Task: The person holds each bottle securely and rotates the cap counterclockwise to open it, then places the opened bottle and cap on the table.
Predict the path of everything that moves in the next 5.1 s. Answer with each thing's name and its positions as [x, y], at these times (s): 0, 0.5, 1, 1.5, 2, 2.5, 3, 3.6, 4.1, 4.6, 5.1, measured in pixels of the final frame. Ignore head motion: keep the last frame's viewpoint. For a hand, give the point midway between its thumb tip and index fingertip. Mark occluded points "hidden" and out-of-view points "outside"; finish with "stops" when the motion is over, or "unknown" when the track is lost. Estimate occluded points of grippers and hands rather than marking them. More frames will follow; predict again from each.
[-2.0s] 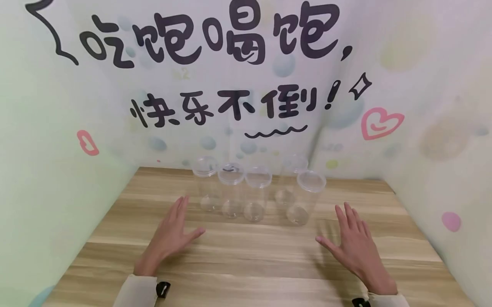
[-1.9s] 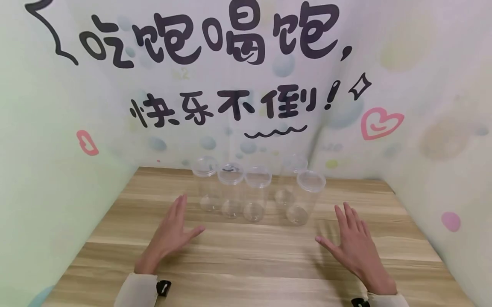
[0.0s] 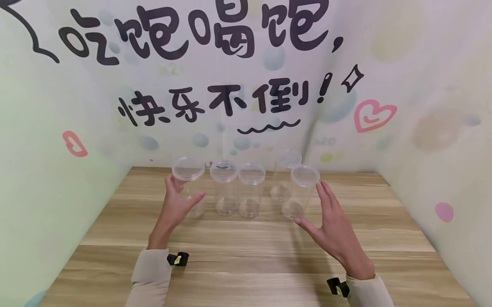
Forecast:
clear plastic jar: [191, 193] [219, 191] [246, 199] [250, 207] [255, 212] [257, 213] [256, 214] [253, 209] stops
clear round screw cap: [188, 168] [227, 171] [258, 188] [269, 201] [272, 204] [272, 205] [271, 208] [268, 200] [272, 204] stops
left hand: [193, 183] [222, 184] [247, 200] [256, 210] [259, 213] [263, 214] [262, 217] [257, 212] stops
right hand: [306, 201] [301, 194] [290, 193] [272, 200] [267, 202] [268, 202] [266, 206] [270, 201] stops

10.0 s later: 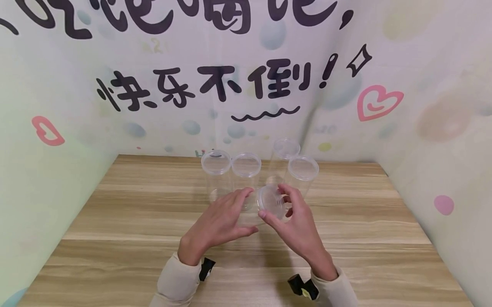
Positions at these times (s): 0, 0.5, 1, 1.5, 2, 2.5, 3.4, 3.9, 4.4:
clear plastic jar: [247, 208] [245, 209] [245, 209] [243, 208] [237, 203] [216, 196] [176, 188] [173, 181] [173, 182]
clear round screw cap: [272, 202] [270, 203] [271, 202] [277, 200] [282, 198] [283, 199] [282, 208] [286, 216] [284, 222]
left hand: [254, 210] [253, 210] [253, 211] [251, 210] [240, 205] [221, 198] [178, 180] [173, 172] [175, 178]
right hand: [268, 198] [266, 201] [268, 200] [271, 199] [276, 197] [276, 196] [273, 204] [277, 213] [276, 218]

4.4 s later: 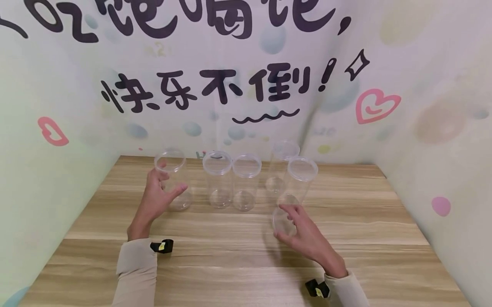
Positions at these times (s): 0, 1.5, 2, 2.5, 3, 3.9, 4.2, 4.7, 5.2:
clear round screw cap: [284, 222] [281, 225] [280, 226] [280, 225] [281, 226] [279, 234] stops
left hand: [176, 179] [206, 188] [217, 176] [218, 175] [215, 174] [214, 178] [216, 178] stops
right hand: [276, 218] [274, 222] [276, 222] [276, 223] [277, 222] [278, 230] stops

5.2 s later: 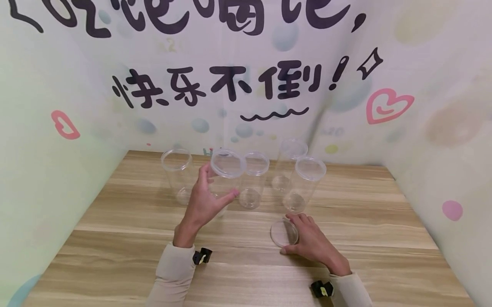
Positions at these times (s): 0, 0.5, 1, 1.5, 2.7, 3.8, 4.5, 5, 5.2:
clear plastic jar: [221, 188] [230, 187] [250, 199] [251, 205] [251, 209] [246, 218] [256, 211] [254, 216] [255, 216]
clear round screw cap: [228, 164] [239, 171] [269, 193] [273, 199] [274, 204] [268, 214] [283, 205] [279, 210] [280, 211]
left hand: [226, 177] [235, 184] [254, 203] [257, 205] [259, 209] [257, 217] [266, 210] [264, 216] [264, 217]
right hand: [282, 231] [288, 205] [274, 198] [271, 200] [270, 201] [266, 212] [272, 197] [267, 204] [267, 205]

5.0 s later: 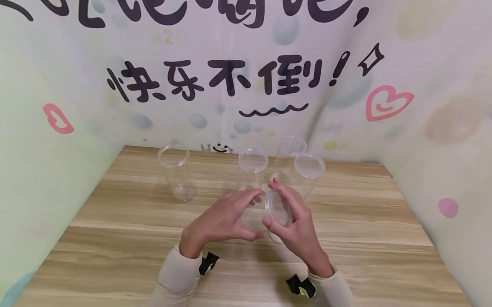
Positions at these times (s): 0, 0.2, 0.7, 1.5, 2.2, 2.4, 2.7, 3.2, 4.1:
clear plastic jar: [253, 213] [254, 213] [249, 204] [249, 204] [248, 205] [247, 205] [248, 205] [251, 205] [253, 206]
clear round screw cap: [278, 208] [279, 208] [273, 199] [272, 200] [271, 200] [271, 200] [273, 201] [276, 199] [277, 199]
left hand: [263, 214] [263, 214] [256, 205] [256, 205] [255, 205] [255, 205] [255, 205] [259, 205] [263, 206]
right hand: [266, 202] [266, 203] [272, 194] [271, 198] [271, 199] [271, 200] [271, 200] stops

